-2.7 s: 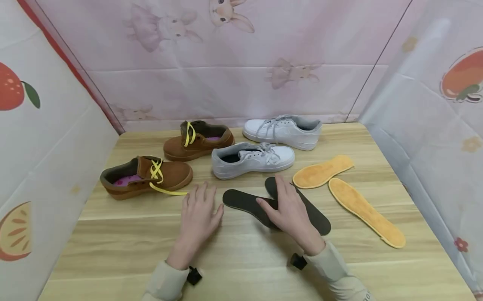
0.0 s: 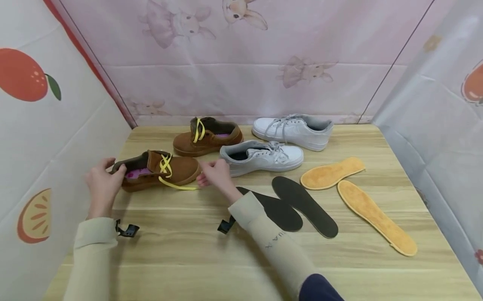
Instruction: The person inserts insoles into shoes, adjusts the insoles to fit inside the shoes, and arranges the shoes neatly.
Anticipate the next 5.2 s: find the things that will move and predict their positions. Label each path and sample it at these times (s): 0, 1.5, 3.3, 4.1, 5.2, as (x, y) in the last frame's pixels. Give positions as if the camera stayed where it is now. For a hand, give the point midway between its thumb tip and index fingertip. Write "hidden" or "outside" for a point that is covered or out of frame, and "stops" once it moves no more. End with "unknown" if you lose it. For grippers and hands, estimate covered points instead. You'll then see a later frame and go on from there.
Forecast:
brown shoe with yellow laces: (155, 171) (156, 171) (180, 176) (199, 207) (201, 208)
left hand: (116, 161) (117, 166) (153, 209) unknown
right hand: (196, 166) (162, 178) (198, 155) (210, 182) (215, 181)

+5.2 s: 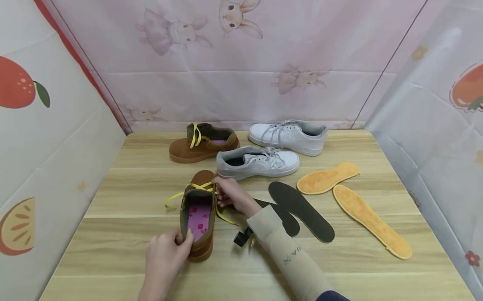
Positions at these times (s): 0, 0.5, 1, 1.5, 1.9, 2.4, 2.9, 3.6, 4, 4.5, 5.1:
brown shoe with yellow laces: (198, 214) (201, 214) (204, 206) stops
black insole: (277, 212) (277, 212) (277, 212) (277, 212) (264, 211) (263, 212) (264, 214) (270, 213) (271, 214) (269, 224) (263, 231)
left hand: (183, 239) (182, 232) (179, 200) (212, 189) (234, 208) (233, 212) (234, 213) (243, 210) (244, 212) (248, 219) (248, 222)
right hand: (212, 186) (217, 183) (252, 178) (267, 200) (268, 215) (267, 219) (267, 219) (274, 212) (274, 210) (271, 207) (264, 206)

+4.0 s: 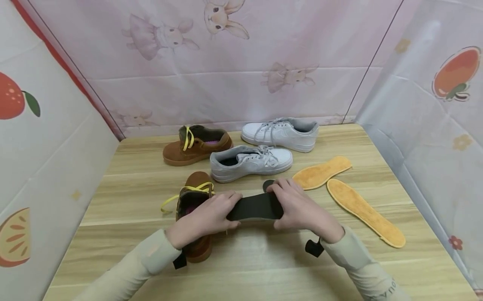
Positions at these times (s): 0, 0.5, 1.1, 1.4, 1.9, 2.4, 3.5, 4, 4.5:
brown shoe with yellow laces: (194, 203) (194, 203) (194, 203) (194, 203) (194, 203) (194, 203) (194, 203) (190, 215) (181, 216)
black insole: (256, 207) (251, 214) (245, 221) (240, 213) (240, 206) (245, 204) (236, 203) (213, 216) (195, 246)
left hand: (238, 210) (242, 217) (243, 220) (239, 217) (238, 212) (246, 215) (186, 189) (181, 198) (178, 201)
right hand: (268, 206) (264, 204) (257, 203) (256, 184) (256, 175) (244, 195) (239, 183) (221, 189) (200, 215)

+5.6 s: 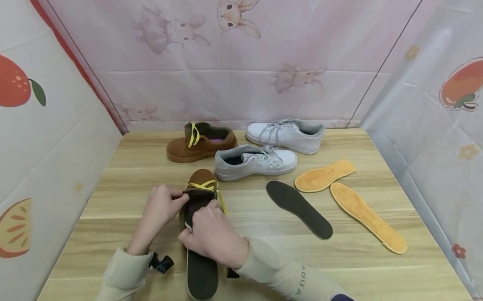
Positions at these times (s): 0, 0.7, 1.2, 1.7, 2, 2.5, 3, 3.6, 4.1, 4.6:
black insole: (200, 257) (197, 244) (194, 242) (193, 245) (191, 251) (196, 205) (197, 204) (188, 242) (191, 232) (192, 232)
right hand: (194, 229) (189, 213) (186, 211) (184, 214) (183, 218) (180, 232) (186, 231) (184, 221) (187, 214) (189, 214)

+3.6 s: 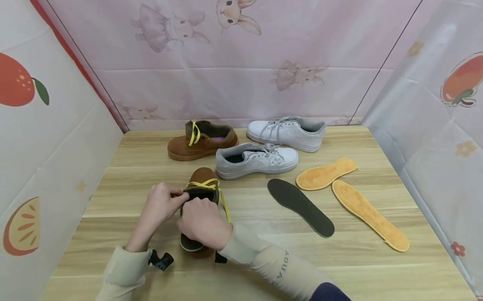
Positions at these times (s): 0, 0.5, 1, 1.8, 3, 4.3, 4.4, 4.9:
brown shoe with yellow laces: (201, 194) (201, 192) (201, 191) (201, 193) (201, 200) (195, 220) stops
black insole: (189, 241) (192, 230) (193, 229) (193, 231) (200, 200) (194, 227) stops
right hand: (185, 220) (188, 213) (190, 212) (190, 214) (190, 227) (191, 211) stops

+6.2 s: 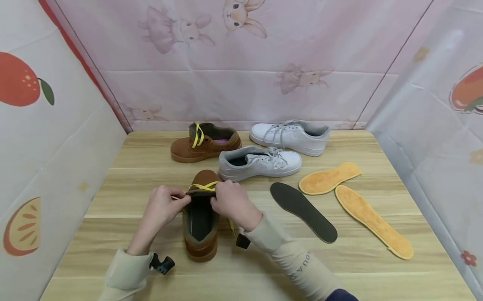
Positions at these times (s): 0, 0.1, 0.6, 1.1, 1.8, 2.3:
brown shoe with yellow laces: (201, 215) (201, 215) (201, 216) (198, 213) (175, 200) (176, 199)
left hand: (185, 199) (186, 199) (186, 199) (179, 198) (159, 183) (158, 182)
right hand: (213, 199) (214, 200) (213, 200) (210, 196) (191, 186) (189, 184)

